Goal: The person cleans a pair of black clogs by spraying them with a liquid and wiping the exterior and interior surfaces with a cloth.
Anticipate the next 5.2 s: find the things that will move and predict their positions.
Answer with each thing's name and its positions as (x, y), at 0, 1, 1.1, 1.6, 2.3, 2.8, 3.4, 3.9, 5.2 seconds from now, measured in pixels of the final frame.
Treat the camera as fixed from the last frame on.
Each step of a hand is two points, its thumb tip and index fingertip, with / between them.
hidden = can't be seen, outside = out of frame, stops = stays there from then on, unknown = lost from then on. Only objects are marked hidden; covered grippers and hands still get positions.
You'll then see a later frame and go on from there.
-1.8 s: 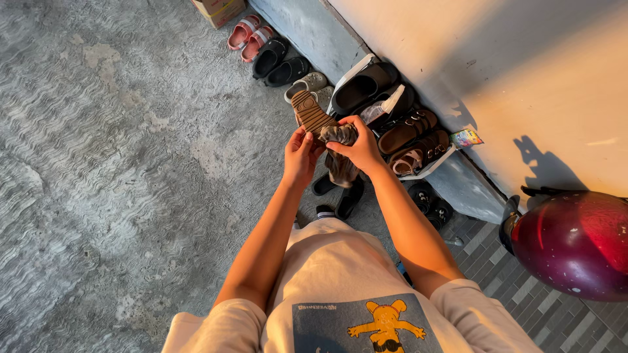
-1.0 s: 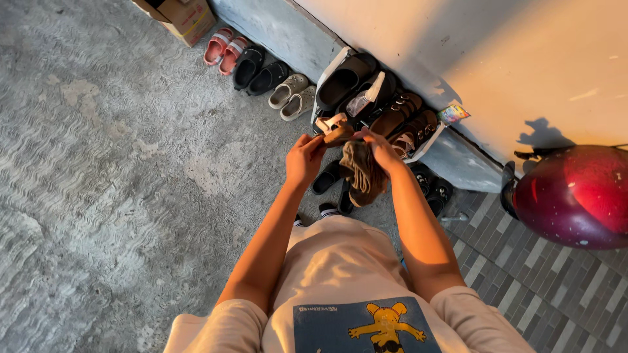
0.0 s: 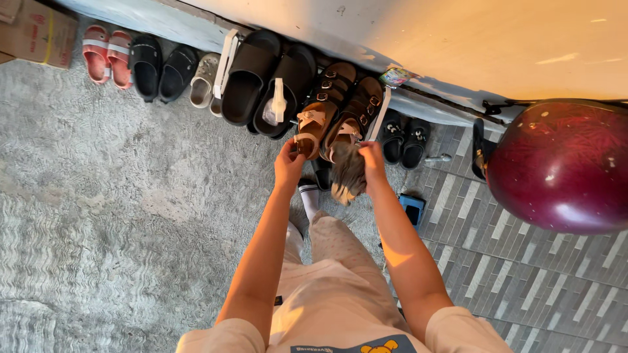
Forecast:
small brown sandal with pink straps: (311, 128) (314, 118) (315, 117) (313, 116) (277, 98) stops
brown-grey cloth: (347, 171) (342, 95) (344, 95) (342, 103) (344, 175) stops
black clog with eye charms: (391, 136) (391, 136) (391, 136) (391, 136) (391, 136) (391, 136) (357, 157) (345, 167) (231, 210)
black clog with eye charms: (414, 143) (414, 143) (414, 143) (414, 143) (414, 143) (414, 143) (382, 169) (370, 173) (272, 198)
left hand: (302, 156)/(297, 140) (305, 137)/(303, 132) (305, 135)/(303, 131) (306, 127)/(302, 121) (345, 176)/(343, 168) (358, 168)/(356, 161) (355, 170)/(352, 160) (339, 177)/(340, 166) (231, 223)/(226, 214)
right hand: (362, 150)/(361, 144) (341, 136)/(356, 119) (339, 135)/(356, 118) (350, 147)/(357, 132) (365, 179)/(370, 170) (369, 168)/(375, 161) (367, 175)/(373, 169) (357, 182)/(361, 176) (276, 201)/(273, 197)

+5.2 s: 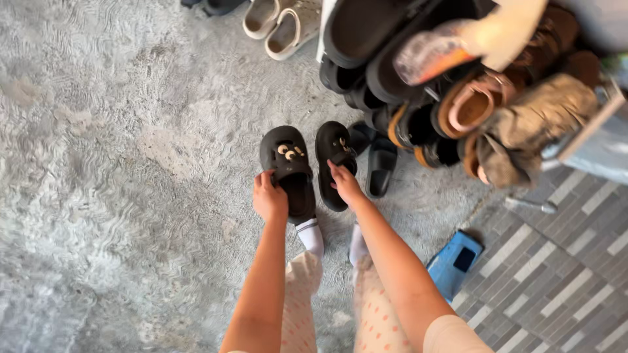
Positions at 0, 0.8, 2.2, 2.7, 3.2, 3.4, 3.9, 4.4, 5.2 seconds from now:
black clog with eye charms: (287, 172) (209, 328) hidden outside outside outside outside outside outside
black clog with eye charms: (335, 165) (329, 188) stops
clear spray bottle with white nozzle: (461, 44) (461, 44) (388, 80) (368, 152) (364, 171) (368, 171) (365, 173) (361, 161) (372, 159)
left hand: (275, 186)/(272, 172) (292, 199)/(272, 181) (323, 216)/(303, 193) (272, 259)/(246, 237) (244, 279)/(215, 250) (242, 280)/(214, 251) (273, 292)/(225, 274) (271, 289)/(226, 269) (234, 284)/(208, 255)
right hand: (334, 170)/(328, 162) (331, 193)/(329, 162) (475, 200)/(513, 130) (384, 334)/(371, 306) outside/(346, 333) outside/(355, 330) outside outside outside/(376, 348)

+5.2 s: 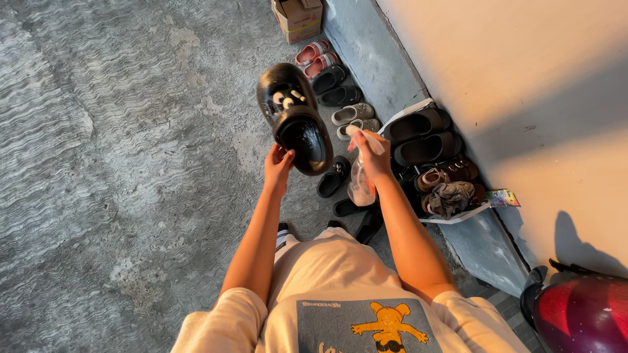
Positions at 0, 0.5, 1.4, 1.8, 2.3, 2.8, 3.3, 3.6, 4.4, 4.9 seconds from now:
black clog with eye charms: (294, 119) (276, 117) (314, 166) (302, 153) (292, 143) (276, 126) (273, 120) (296, 118) (309, 124) (323, 132)
clear spray bottle with white nozzle: (362, 169) (349, 169) (357, 156) (364, 170) (354, 168) (356, 174) (360, 177) (354, 167) (344, 149) (369, 151)
left hand: (294, 150)/(290, 139) (287, 148)/(280, 140) (301, 174)/(295, 140) (295, 161)/(277, 150) (283, 147)/(276, 151) (265, 137)/(271, 141) (266, 130)/(275, 136) (289, 130)/(288, 131) (305, 141)/(286, 124) (314, 138)/(304, 137)
right hand: (358, 132)/(353, 143) (334, 148)/(341, 142) (341, 163)/(350, 143) (355, 138)/(353, 144) (345, 134)/(341, 141) (342, 141)/(341, 151) (346, 144)/(341, 153) (347, 135)/(341, 140) (344, 127)/(354, 119) (393, 134)/(384, 140)

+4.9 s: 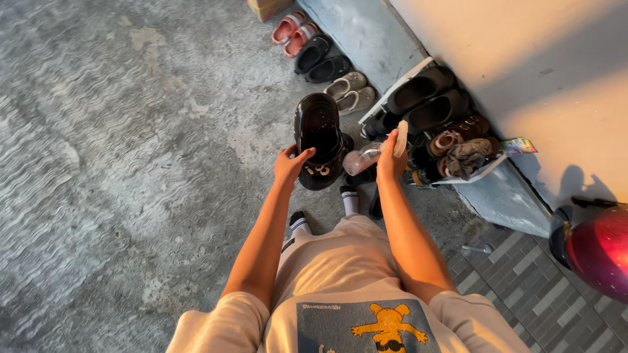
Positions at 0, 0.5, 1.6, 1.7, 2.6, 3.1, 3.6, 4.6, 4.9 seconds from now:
brown-grey cloth: (467, 158) (467, 158) (467, 158) (457, 160) (461, 151) (392, 162) (380, 160) (379, 156) (374, 152)
black clog with eye charms: (319, 140) (366, 127) (378, 131) (379, 135) (372, 149) (355, 140) (339, 146) (337, 128) (328, 137)
clear spray bottle with white nozzle: (373, 154) (420, 133) (431, 110) stops
left hand: (312, 150)/(300, 148) (360, 132)/(350, 134) (368, 132)/(367, 138) (369, 136)/(368, 142) (364, 151)/(361, 157) (353, 158)/(354, 161) (332, 159)/(334, 161) (342, 158)/(317, 142) (353, 165)/(343, 146)
right hand: (396, 131)/(387, 138) (415, 135)/(428, 132) (419, 146)/(435, 137) (427, 159)/(440, 153) (462, 171)/(473, 164) (408, 167)/(414, 148) (386, 156)/(393, 144) (370, 160)/(380, 133) (365, 162)/(379, 136)

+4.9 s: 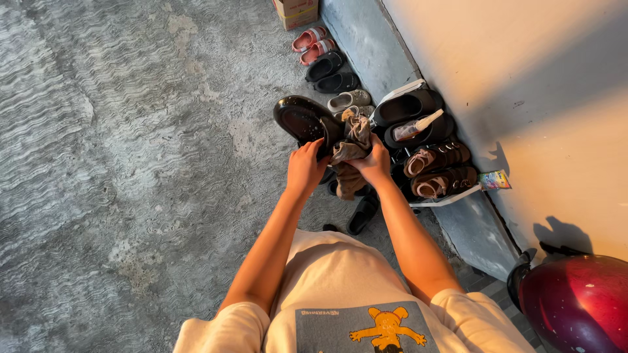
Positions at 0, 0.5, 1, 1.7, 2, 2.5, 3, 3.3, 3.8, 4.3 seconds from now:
brown-grey cloth: (352, 149) (358, 145) (348, 143) (347, 144) (344, 129) (361, 138) (361, 135) (370, 133) (366, 134) (335, 132)
black clog with eye charms: (310, 125) (309, 131) (315, 135) (303, 123) (292, 133) (318, 133) (322, 129) (332, 129) (323, 150) (325, 164)
left hand: (329, 157)/(322, 136) (321, 156)/(315, 142) (331, 165)/(332, 149) (323, 147)/(320, 131) (310, 141)/(303, 132) (314, 139)/(314, 137) (319, 145)/(313, 141) (322, 145)/(317, 149) (324, 150)/(307, 127) (330, 157)/(318, 136)
right hand: (342, 156)/(360, 135) (369, 134)/(369, 130) (350, 125)/(359, 120) (345, 134)/(362, 121) (342, 132)/(355, 118) (352, 142)/(375, 122) (350, 144)/(367, 122) (359, 137)/(377, 119) (360, 142)/(369, 127) (332, 132)/(342, 119)

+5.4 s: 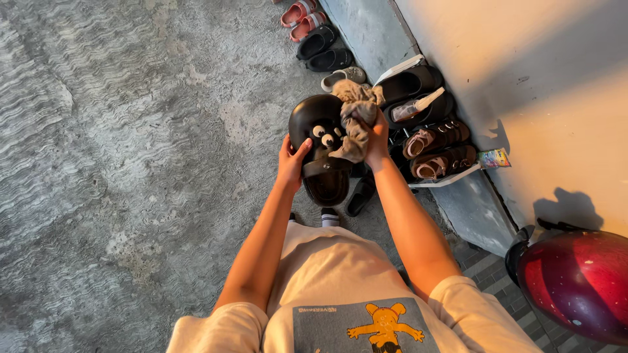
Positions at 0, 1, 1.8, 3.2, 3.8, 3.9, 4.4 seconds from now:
brown-grey cloth: (357, 119) (348, 126) (339, 128) (333, 140) (337, 140) (340, 144) (333, 124)
black clog with eye charms: (320, 148) (320, 146) (311, 150) (310, 144) (309, 139) (309, 141) (315, 146)
left hand: (312, 140)/(303, 129) (317, 136)/(305, 124) (307, 141)/(295, 131) (307, 145)/(301, 140) (300, 134)/(294, 127) (297, 136)/(292, 128) (302, 137)/(294, 127)
right hand: (354, 115)/(358, 105) (336, 130)/(349, 110) (326, 139)/(339, 119) (319, 128)/(332, 108) (327, 123)/(336, 103) (333, 120)/(334, 111) (324, 112)/(337, 89)

